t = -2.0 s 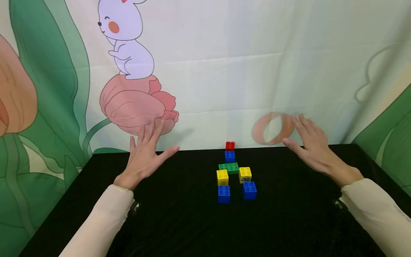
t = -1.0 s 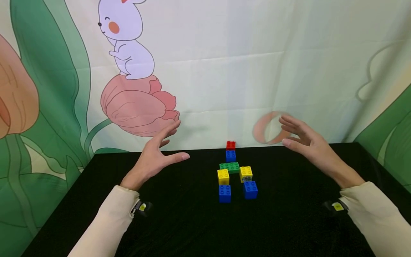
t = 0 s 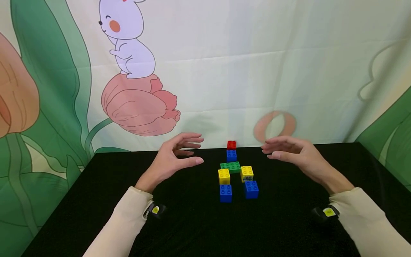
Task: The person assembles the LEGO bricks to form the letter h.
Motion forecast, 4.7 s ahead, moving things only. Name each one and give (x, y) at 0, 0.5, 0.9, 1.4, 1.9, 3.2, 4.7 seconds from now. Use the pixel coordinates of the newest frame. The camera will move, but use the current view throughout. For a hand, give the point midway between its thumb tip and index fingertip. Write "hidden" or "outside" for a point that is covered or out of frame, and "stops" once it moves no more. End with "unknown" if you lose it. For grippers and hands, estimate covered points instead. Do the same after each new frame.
blue square LEGO brick: (252, 189) (252, 189) (252, 189) (252, 189) (252, 189) (251, 190) (241, 180)
left hand: (202, 145) (211, 152) (214, 158) (219, 170) (221, 178) (222, 185) (222, 185)
right hand: (265, 146) (259, 156) (255, 162) (253, 170) (253, 174) (252, 179) (243, 171)

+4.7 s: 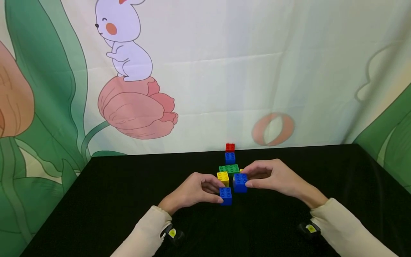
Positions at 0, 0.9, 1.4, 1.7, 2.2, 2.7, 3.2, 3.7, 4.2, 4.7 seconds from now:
blue square LEGO brick: (240, 183) (227, 183) (228, 187) stops
right hand: (242, 174) (230, 175) (230, 177) stops

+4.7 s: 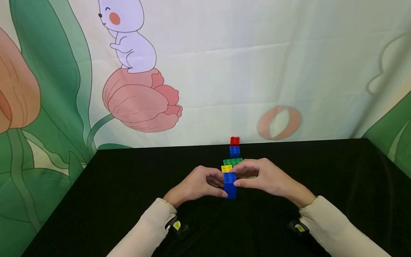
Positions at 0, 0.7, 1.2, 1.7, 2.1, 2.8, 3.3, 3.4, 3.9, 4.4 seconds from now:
blue square LEGO brick: (231, 194) (231, 194) (231, 194) (231, 195) (230, 192) (223, 183) (214, 169) (211, 166) (205, 162) (203, 163)
blue square LEGO brick: (230, 182) (230, 181) (230, 182) (230, 183) (229, 180) (223, 170) (211, 156) (209, 153) (202, 150) (200, 152)
left hand: (225, 183) (225, 183) (226, 182) (225, 182) (225, 180) (219, 173) (209, 160) (207, 158) (202, 153) (199, 155)
right hand: (232, 173) (232, 174) (232, 173) (232, 172) (233, 170) (240, 160) (246, 155) (247, 156) (249, 157) (250, 161)

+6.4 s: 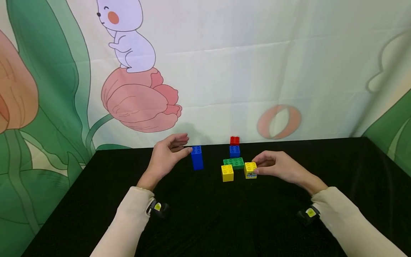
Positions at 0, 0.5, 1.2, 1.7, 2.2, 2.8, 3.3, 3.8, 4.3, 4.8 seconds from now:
plain yellow LEGO brick: (227, 173) (227, 173) (227, 173) (227, 173) (227, 173) (228, 173) (227, 171) (227, 165) (237, 159) (247, 159)
left hand: (191, 141) (201, 141) (217, 152) (220, 158) (222, 162) (224, 167) (224, 165) (223, 160) (232, 154) (241, 154)

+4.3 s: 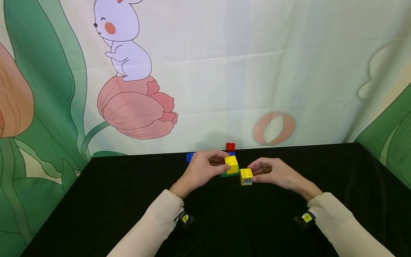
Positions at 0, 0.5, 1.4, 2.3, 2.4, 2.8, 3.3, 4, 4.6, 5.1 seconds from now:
plain yellow LEGO brick: (232, 165) (241, 165) (246, 167) stops
left hand: (227, 160) (237, 160) (241, 160) (242, 161) stops

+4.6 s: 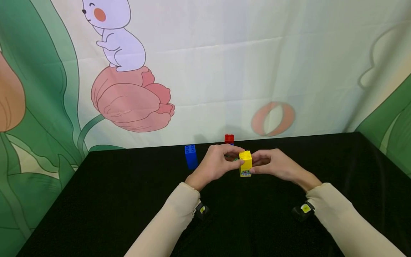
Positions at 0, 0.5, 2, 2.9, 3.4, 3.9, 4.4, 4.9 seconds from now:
left hand: (242, 155) (242, 156) (239, 153) (237, 151) (230, 143) (219, 137) (200, 137) (192, 140)

